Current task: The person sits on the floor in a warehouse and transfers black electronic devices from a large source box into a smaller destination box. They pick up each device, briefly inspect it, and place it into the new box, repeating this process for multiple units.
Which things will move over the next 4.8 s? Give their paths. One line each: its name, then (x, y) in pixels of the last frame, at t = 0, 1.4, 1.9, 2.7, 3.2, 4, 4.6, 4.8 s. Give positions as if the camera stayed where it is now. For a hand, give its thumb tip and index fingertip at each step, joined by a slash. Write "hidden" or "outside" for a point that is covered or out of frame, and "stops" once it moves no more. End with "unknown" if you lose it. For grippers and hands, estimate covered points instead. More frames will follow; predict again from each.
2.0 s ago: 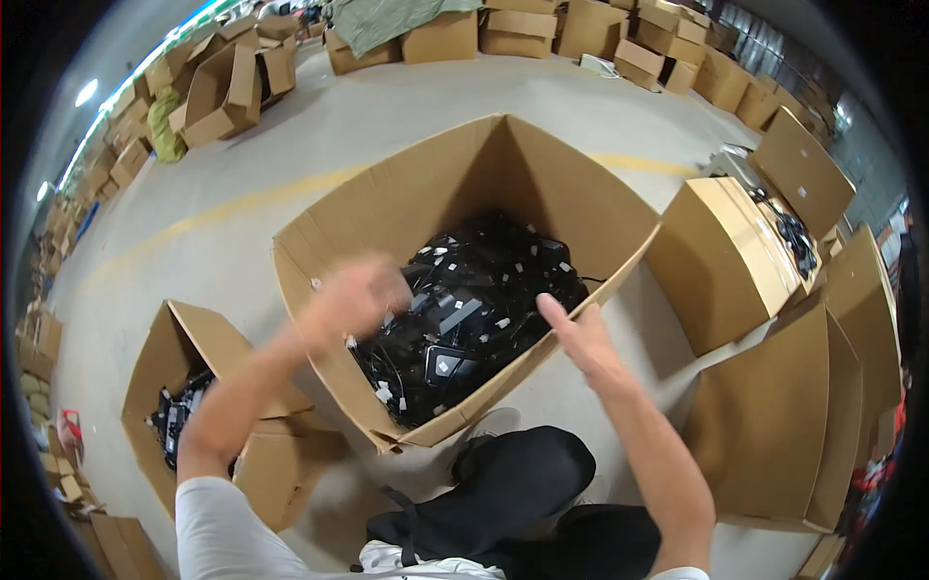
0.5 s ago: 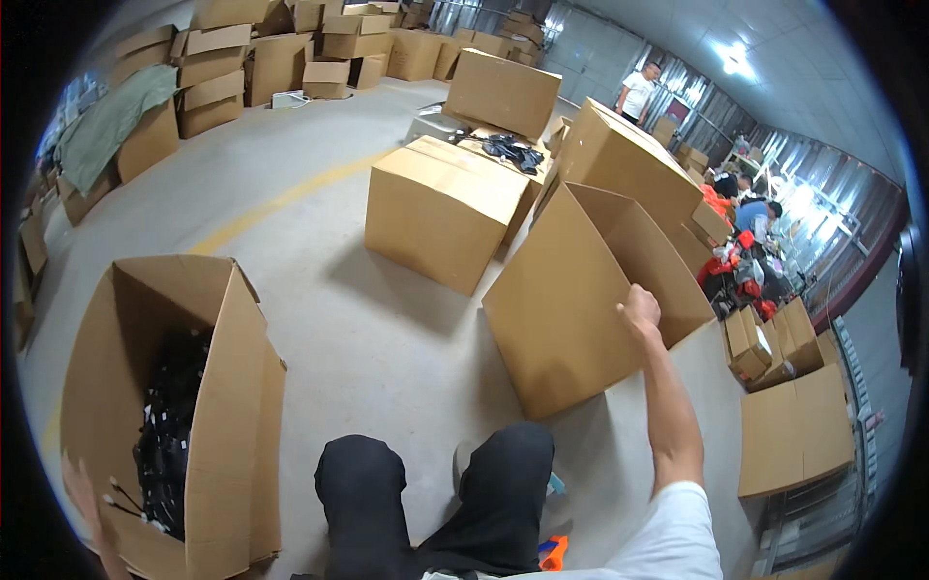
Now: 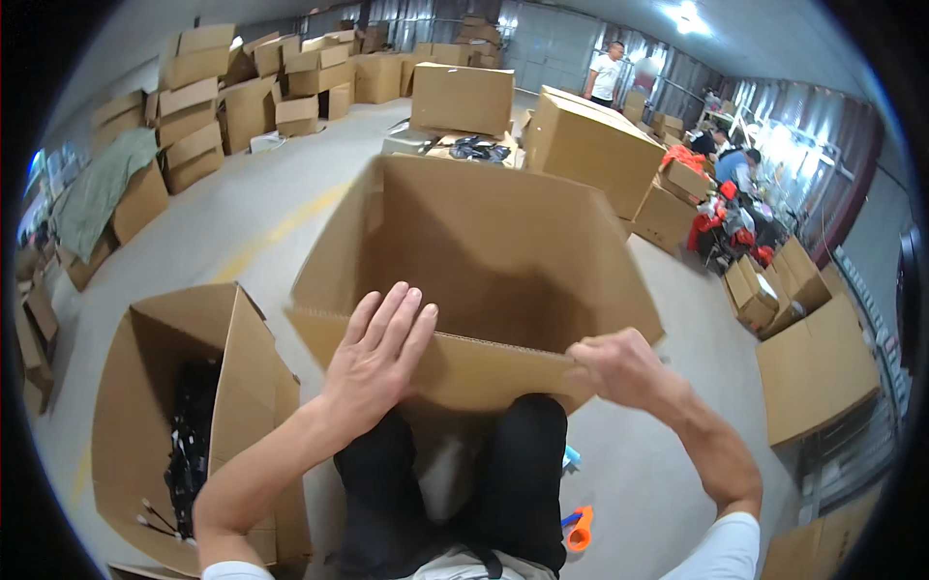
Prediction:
empty open cardboard box: (472, 290) (438, 289) (471, 312) (381, 343) (383, 358) (421, 339) stops
blue-backed label roll: (570, 460) (570, 460) (570, 460) (570, 460) (560, 441) (656, 440) (584, 448) (573, 455)
white printed label: hidden hidden hidden (555, 438) (559, 447) (641, 429) (609, 443) (599, 451)
left hand: (418, 373)/(421, 322) (360, 359)/(355, 328) (363, 369)/(363, 373) (272, 367)/(273, 361) (276, 363)/(271, 353) (612, 463)/(606, 463) (587, 472)/(595, 463) (582, 482)/(587, 477)
right hand: (576, 375)/(589, 369) (500, 373)/(502, 367) (528, 399)/(530, 386) (514, 394)/(512, 391) (550, 462)/(561, 454) (638, 452)/(644, 438) (599, 482)/(611, 461) (592, 476)/(597, 463)

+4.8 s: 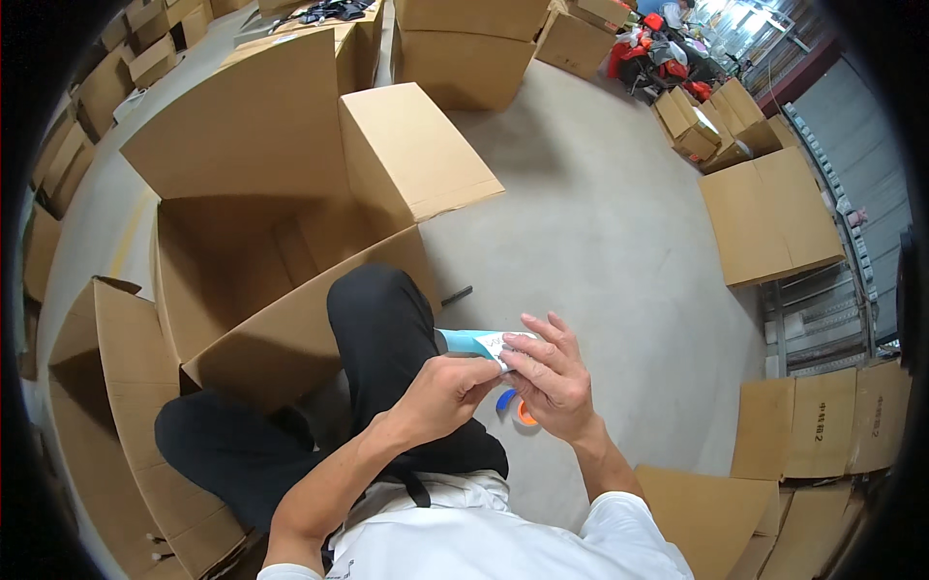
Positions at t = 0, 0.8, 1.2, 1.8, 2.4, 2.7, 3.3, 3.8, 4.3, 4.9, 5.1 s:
empty open cardboard box: (283, 239) (283, 239) (283, 239) (283, 239) (283, 239) (283, 239) (279, 222) (307, 245) (291, 247) (261, 248) (228, 257)
blue-backed label roll: (476, 345) (512, 345) (512, 345) (512, 345) (512, 345) (512, 345) (512, 345) hidden hidden hidden hidden
white printed label: (501, 348) (554, 327) (481, 353) (343, 370) (190, 242) (223, 189) (235, 184) (248, 152) (237, 171) (213, 176) (213, 176)
left hand: (496, 382)/(500, 375) (460, 344)/(451, 312) (452, 346)/(494, 361) (382, 359)/(381, 330) (434, 443)/(430, 444) (399, 428)/(395, 432) (202, 89)/(185, 75) (249, 278)/(245, 258) (254, 272)/(250, 252) (231, 249)/(225, 240) (152, 288)/(138, 275)
right hand: (507, 374)/(507, 357) (568, 316)/(549, 319) (520, 332)/(543, 301) (420, 346)/(421, 318) (288, 276)/(276, 271) (298, 226)/(291, 221) (315, 204)/(310, 199) (293, 154)/(306, 150) (255, 168)/(269, 161) (263, 224)/(257, 195) (254, 303)/(252, 289)

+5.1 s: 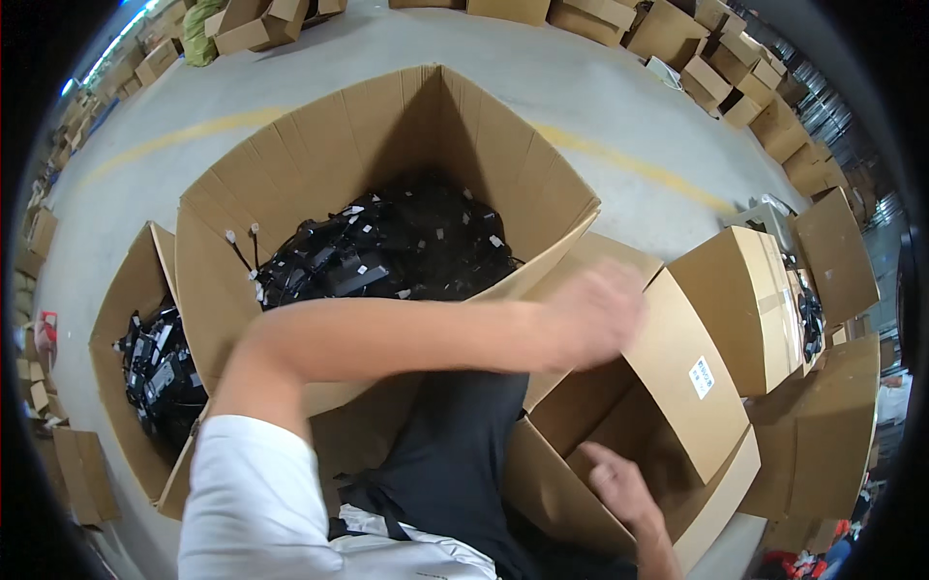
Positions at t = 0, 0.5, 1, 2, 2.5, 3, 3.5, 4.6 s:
black device with cables: hidden hidden hidden hidden (384, 226) (506, 292) (673, 342) (627, 478)
black device with cables: hidden hidden hidden hidden hidden hidden (390, 314) (614, 422)
left hand: (600, 340)/(612, 309) (360, 295)/(354, 254) (351, 271)/(363, 258) (324, 326)/(322, 304) (340, 235)/(347, 197) (468, 228)/(471, 247) (391, 335)/(371, 348) (608, 484)/(620, 384)
right hand: (587, 466)/(593, 441) (544, 483)/(559, 460) (513, 343)/(534, 295) (549, 392)/(547, 390) (444, 282)/(492, 219) (578, 309)/(570, 297) (706, 396)/(693, 366) (666, 488)/(688, 451)

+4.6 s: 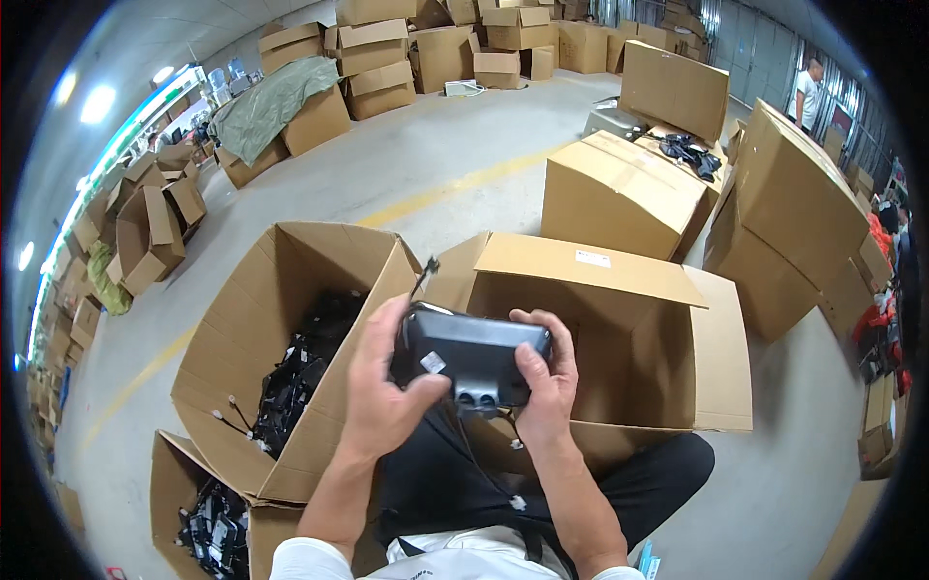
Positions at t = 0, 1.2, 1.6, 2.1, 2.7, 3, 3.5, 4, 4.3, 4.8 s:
black device with cables: (476, 358) (490, 420) (492, 416) (495, 424) (502, 424) (527, 444) (525, 451) (522, 454) (528, 451) (538, 418)
black device with cables: (414, 326) (497, 380) (504, 377) (508, 389) (514, 409) (517, 419) (521, 425) (513, 430) (523, 416) hidden
left hand: (438, 363)/(405, 305) (482, 404)/(456, 371) (476, 397)/(464, 374) (481, 408)/(470, 380) (485, 399)/(480, 395) (510, 461)/(506, 422) (505, 475)/(502, 430) (504, 473)/(505, 430) (500, 471)/(503, 434) (516, 442)/(516, 417)
right hand: (526, 346)/(538, 313) (524, 400)/(542, 390) (521, 408)/(541, 388) (524, 420)/(546, 395) (534, 405)/(547, 398) (556, 433)/(558, 392) (550, 455)/(545, 405) (535, 461)/(533, 411) (548, 452)/(547, 400) (540, 433)/(584, 392)

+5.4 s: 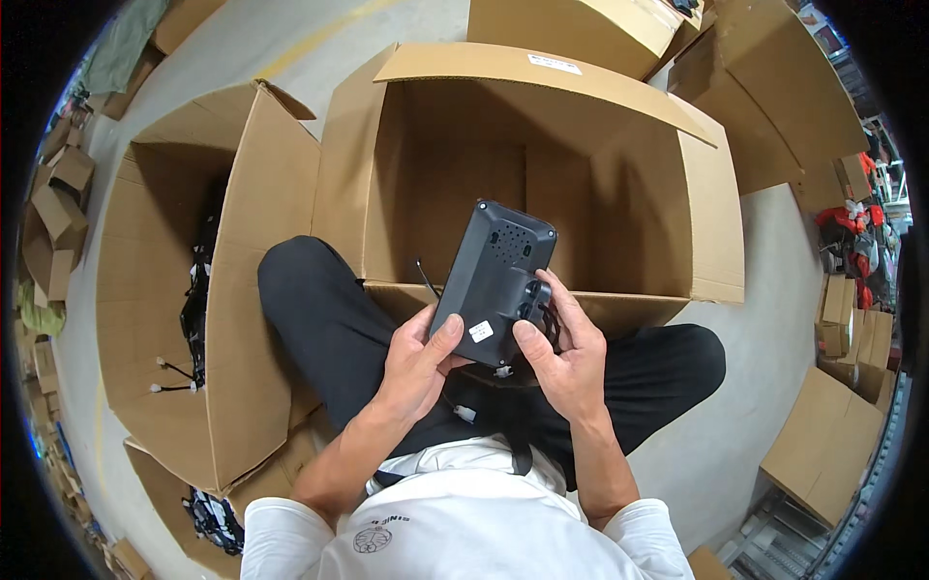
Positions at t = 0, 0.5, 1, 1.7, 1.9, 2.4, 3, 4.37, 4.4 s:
empty open cardboard box: (530, 188) (530, 188) (530, 188) (530, 188) (530, 188) (527, 180) (526, 176) (528, 160) (528, 160)
black device with cables: (493, 283) (494, 282) (493, 292) outside outside stops
black device with cables: hidden hidden (439, 264) (462, 216) (475, 221) (565, 253) (561, 266) (243, 142) (233, 182)
black device with cables: hidden hidden hidden hidden hidden hidden hidden (225, 229) (245, 237)
left hand: (454, 315)/(472, 303) (453, 313)/(471, 304) (444, 290)/(468, 282) (434, 239)/(440, 231) (465, 249)/(472, 239) (501, 67)/(499, 52) (520, 33)/(497, 30) (149, 197)/(195, 198) (162, 190)/(213, 193)
right hand: (519, 326)/(538, 280) (516, 325)/(539, 277) (541, 310)/(547, 280) outside/(679, 8) (597, 120)/(585, 105) (590, 237)/(575, 235) (577, 239)/(568, 257) (322, 176)/(297, 99) (320, 210)/(275, 137)

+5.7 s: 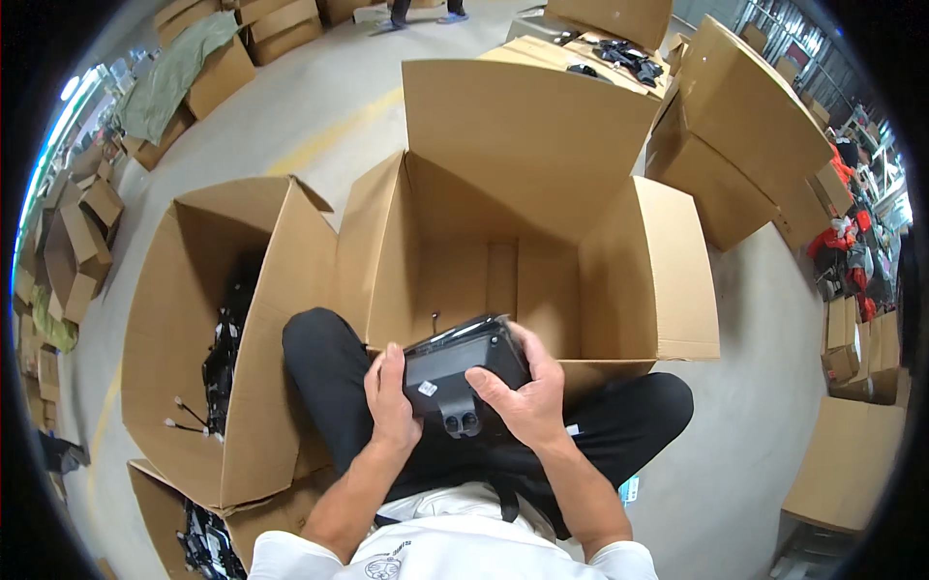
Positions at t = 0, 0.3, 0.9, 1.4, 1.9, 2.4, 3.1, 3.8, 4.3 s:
black device with cables: (462, 380) (439, 269) (446, 284) (445, 284) (453, 271) (456, 258) hidden hidden hidden
black device with cables: (453, 333) (443, 220) (448, 246) (451, 249) (453, 240) (444, 258) hidden hidden hidden
left hand: (390, 341)/(416, 347) (373, 220)/(391, 249) (402, 237)/(412, 268) (402, 245)/(415, 265) (384, 230)/(411, 233) (481, 316)/(463, 304) (300, 301)/(309, 292) (224, 378)/(217, 370) (172, 311)/(177, 288)
right hand: (470, 365)/(501, 324) (463, 272)/(489, 232) (469, 270)/(479, 258) (467, 277)/(479, 256) (492, 270)/(495, 242) (464, 267)/(460, 268) (514, 291)/(521, 286) (553, 315)/(553, 305) (235, 249)/(250, 211)

